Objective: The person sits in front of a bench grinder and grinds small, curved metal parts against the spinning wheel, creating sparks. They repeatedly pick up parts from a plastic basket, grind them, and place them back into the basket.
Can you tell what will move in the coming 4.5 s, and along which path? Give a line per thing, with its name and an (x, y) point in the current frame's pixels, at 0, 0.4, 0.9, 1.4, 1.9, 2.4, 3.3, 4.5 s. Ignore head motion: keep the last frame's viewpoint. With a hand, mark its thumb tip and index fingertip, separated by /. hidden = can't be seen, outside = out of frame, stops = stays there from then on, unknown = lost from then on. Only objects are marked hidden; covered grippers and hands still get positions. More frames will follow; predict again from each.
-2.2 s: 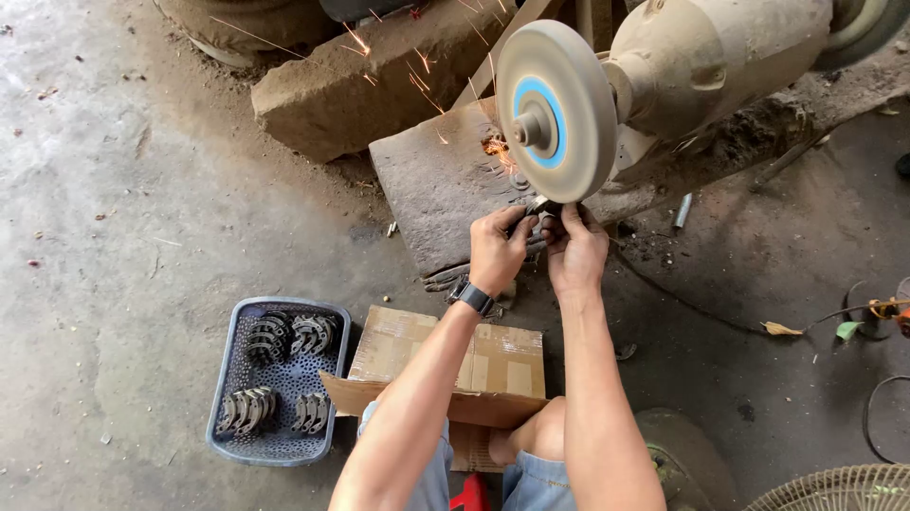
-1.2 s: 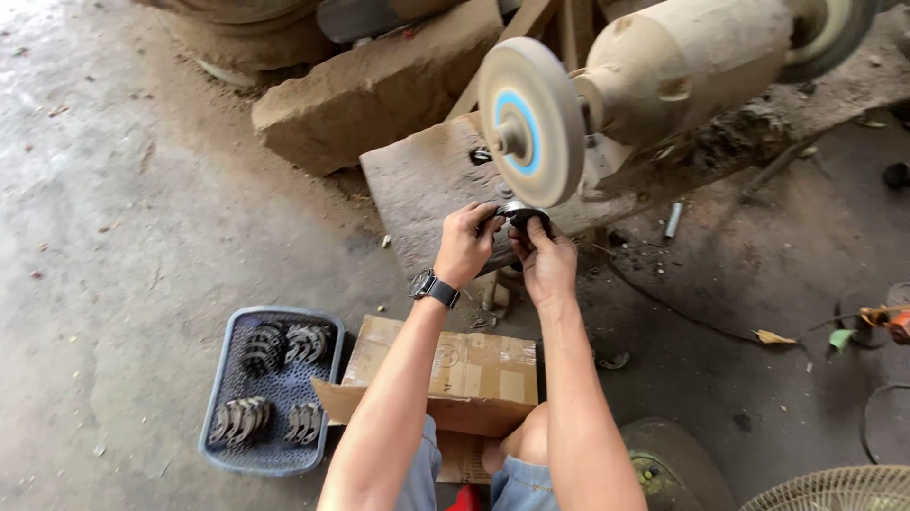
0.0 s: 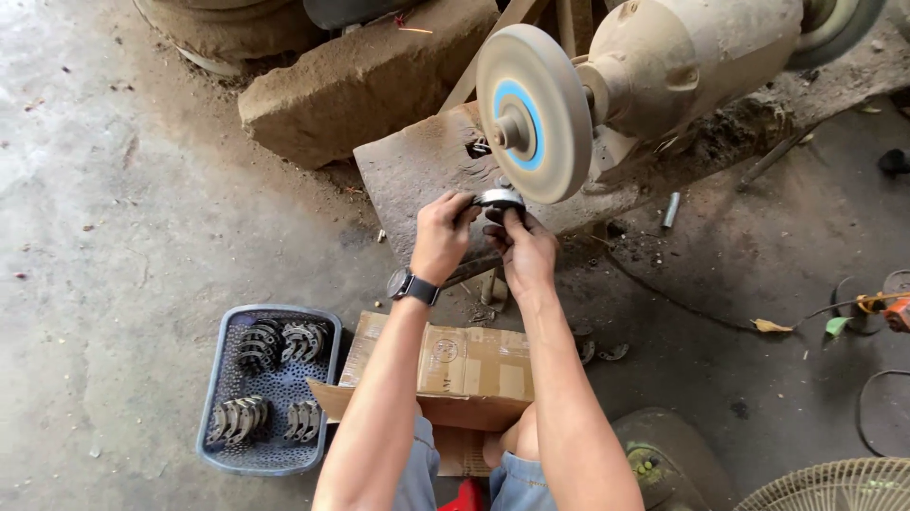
left hand: (475, 209)/(473, 199) (487, 218)/(486, 205) (493, 213)/(490, 201) (497, 213)/(494, 200) (483, 220)/(478, 208) (489, 216)/(487, 204) (480, 218)/(478, 210) (471, 220)/(470, 205)
right hand: (511, 210)/(503, 203) (522, 211)/(518, 205) (526, 204)/(522, 197) (532, 205)/(527, 198) (520, 209)/(515, 203) (527, 205)/(522, 197) (512, 201)/(507, 195) (506, 207)/(502, 201)

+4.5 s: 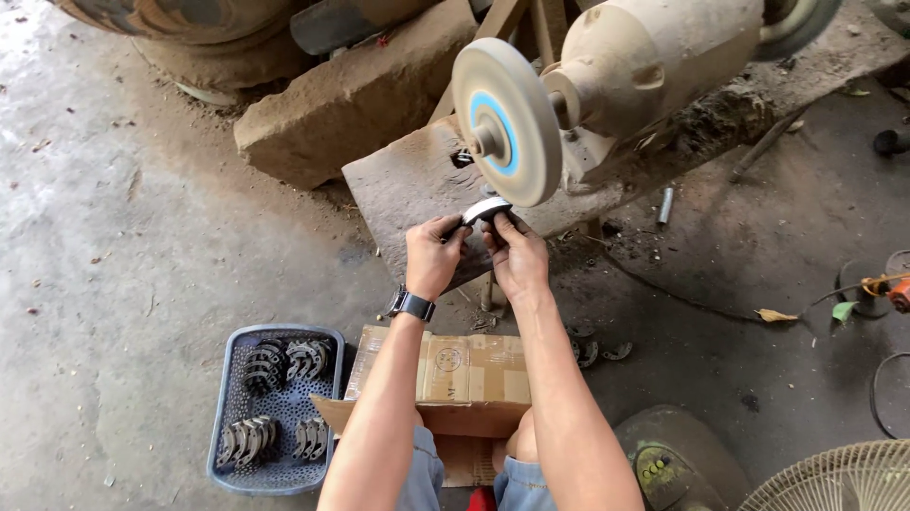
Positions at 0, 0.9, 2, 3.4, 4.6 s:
left hand: (466, 229)/(464, 215) (471, 223)/(467, 211) (464, 226)/(461, 216) (464, 220)/(459, 209) (494, 232)/(492, 226)
right hand: (501, 215)/(498, 210) (506, 212)/(502, 207) (498, 212)/(494, 206) (498, 209)/(494, 201) (524, 206)/(522, 200)

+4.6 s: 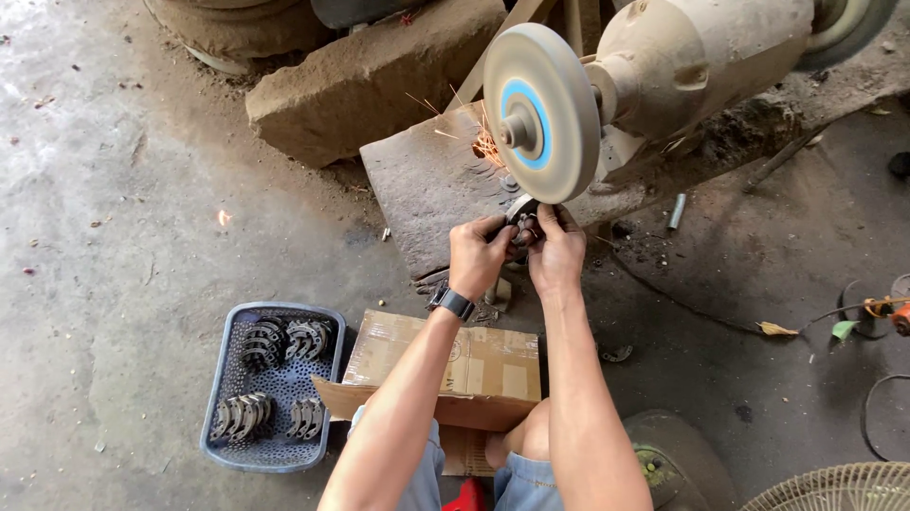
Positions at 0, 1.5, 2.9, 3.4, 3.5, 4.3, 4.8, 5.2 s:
curved metal brake shoe: (520, 207) (527, 214) (540, 210) (544, 211) (538, 207) (512, 199) (512, 198) (511, 207)
left hand: (512, 227)/(510, 221) (519, 223)/(515, 215) (532, 221)/(527, 210) (540, 226)/(539, 212) (531, 230)/(527, 222) (495, 211)/(497, 199) (493, 210)/(493, 200) (498, 219)/(496, 209)
right hand: (544, 202)/(541, 196) (557, 209)/(551, 202) (566, 203)/(562, 196) (570, 200)/(567, 193) (560, 200)/(555, 196) (533, 211)/(525, 206) (529, 210)/(520, 205) (535, 211)/(528, 205)

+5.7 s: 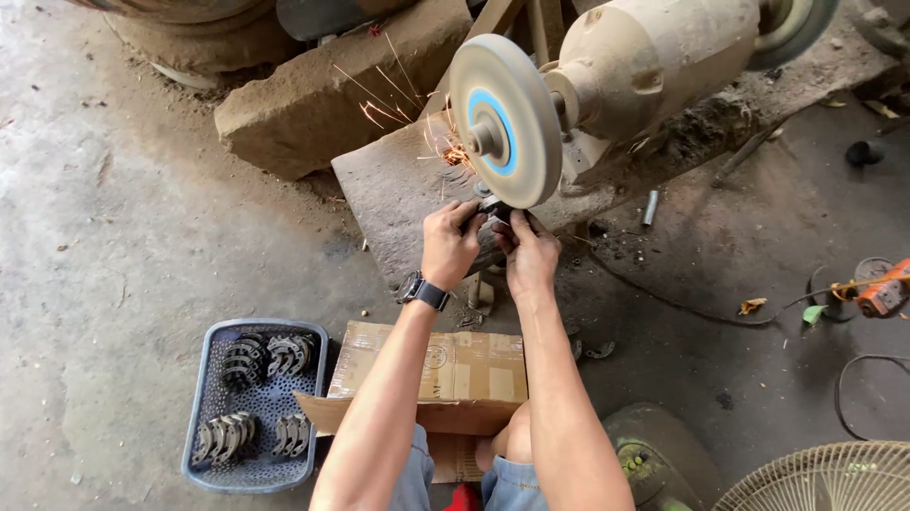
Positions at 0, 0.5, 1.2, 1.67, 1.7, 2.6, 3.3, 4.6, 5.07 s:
curved metal brake shoe: (493, 206) (499, 206) (483, 197) (491, 202) (491, 200) (483, 202) (534, 204) (506, 201) (471, 210)
left hand: (482, 217)/(479, 204) (481, 226)/(479, 211) (464, 221)/(461, 210) (475, 223)/(474, 211) (475, 222)/(473, 211) (461, 222)/(459, 208) (512, 206)/(512, 206) (477, 215)/(489, 190) (445, 231)/(446, 218)
right hand: (517, 211)/(511, 205) (517, 211)/(512, 206) (498, 205)/(490, 202) (508, 206)/(504, 200) (507, 205)/(503, 199) (498, 210)/(489, 205) (548, 214)/(542, 213) (528, 207)/(520, 199) (489, 212)/(481, 207)

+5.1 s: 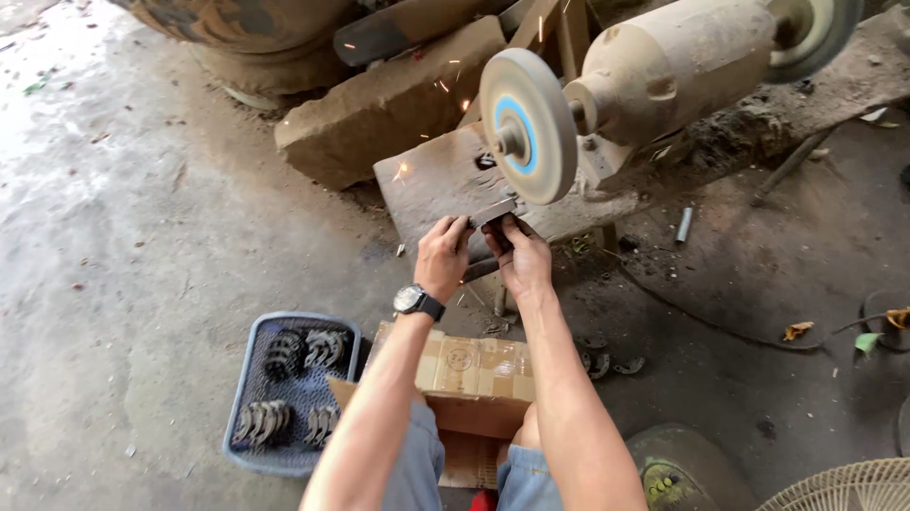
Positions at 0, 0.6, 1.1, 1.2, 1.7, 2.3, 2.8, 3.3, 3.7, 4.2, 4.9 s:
curved metal brake shoe: (492, 213) (385, 316) (299, 317) (278, 316) (333, 330) hidden hidden hidden hidden hidden hidden
curved metal brake shoe: hidden hidden hidden hidden hidden hidden (571, 342) (571, 342) (564, 355) (579, 240) (541, 211)
left hand: (467, 231)/(468, 218) (388, 362)/(381, 344) (312, 346)/(304, 333) (292, 339)/(283, 325) (345, 337)/(338, 337) (312, 314)/(307, 312) (522, 300)/(524, 286) (622, 325)/(625, 303) (594, 300)/(597, 280) (560, 264)/(559, 229) (506, 222)/(503, 210)
right hand: (508, 216)/(501, 212) (395, 295)/(385, 298) (348, 304)/(346, 298) (344, 304)/(343, 300) (357, 288)/(358, 285) (352, 285)/(352, 283) (567, 266)/(564, 265) (603, 340)/(614, 353) (582, 339)/(585, 351) (605, 257)/(619, 239) (549, 222)/(548, 215)

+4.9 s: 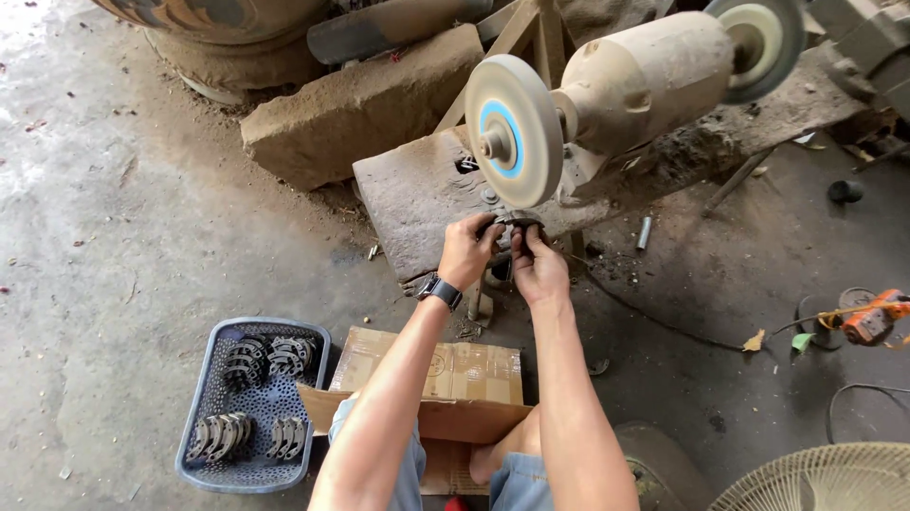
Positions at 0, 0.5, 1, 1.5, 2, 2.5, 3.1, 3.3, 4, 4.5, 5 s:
curved metal brake shoe: (518, 219) (507, 223) (510, 225) (514, 227) (509, 231) (510, 231) (500, 232) (494, 225) (515, 230) (485, 225) (488, 223)
left hand: (498, 225)/(495, 214) (497, 210)/(497, 204) (503, 211)/(499, 204) (507, 212)/(505, 207) (504, 217)/(501, 210) (502, 217)/(500, 208) (493, 224)/(490, 215) (486, 222)/(486, 210) (512, 220)/(508, 210) (469, 220)/(469, 208) (485, 227)/(483, 219)
right hand: (535, 227)/(533, 220) (530, 217)/(524, 212) (537, 215)/(530, 209) (544, 211)/(539, 205) (539, 211)/(532, 208) (537, 214)/(532, 211) (527, 217)/(521, 211) (520, 216)/(514, 208) (547, 216)/(543, 209) (504, 221)/(495, 215) (514, 213)/(510, 207)

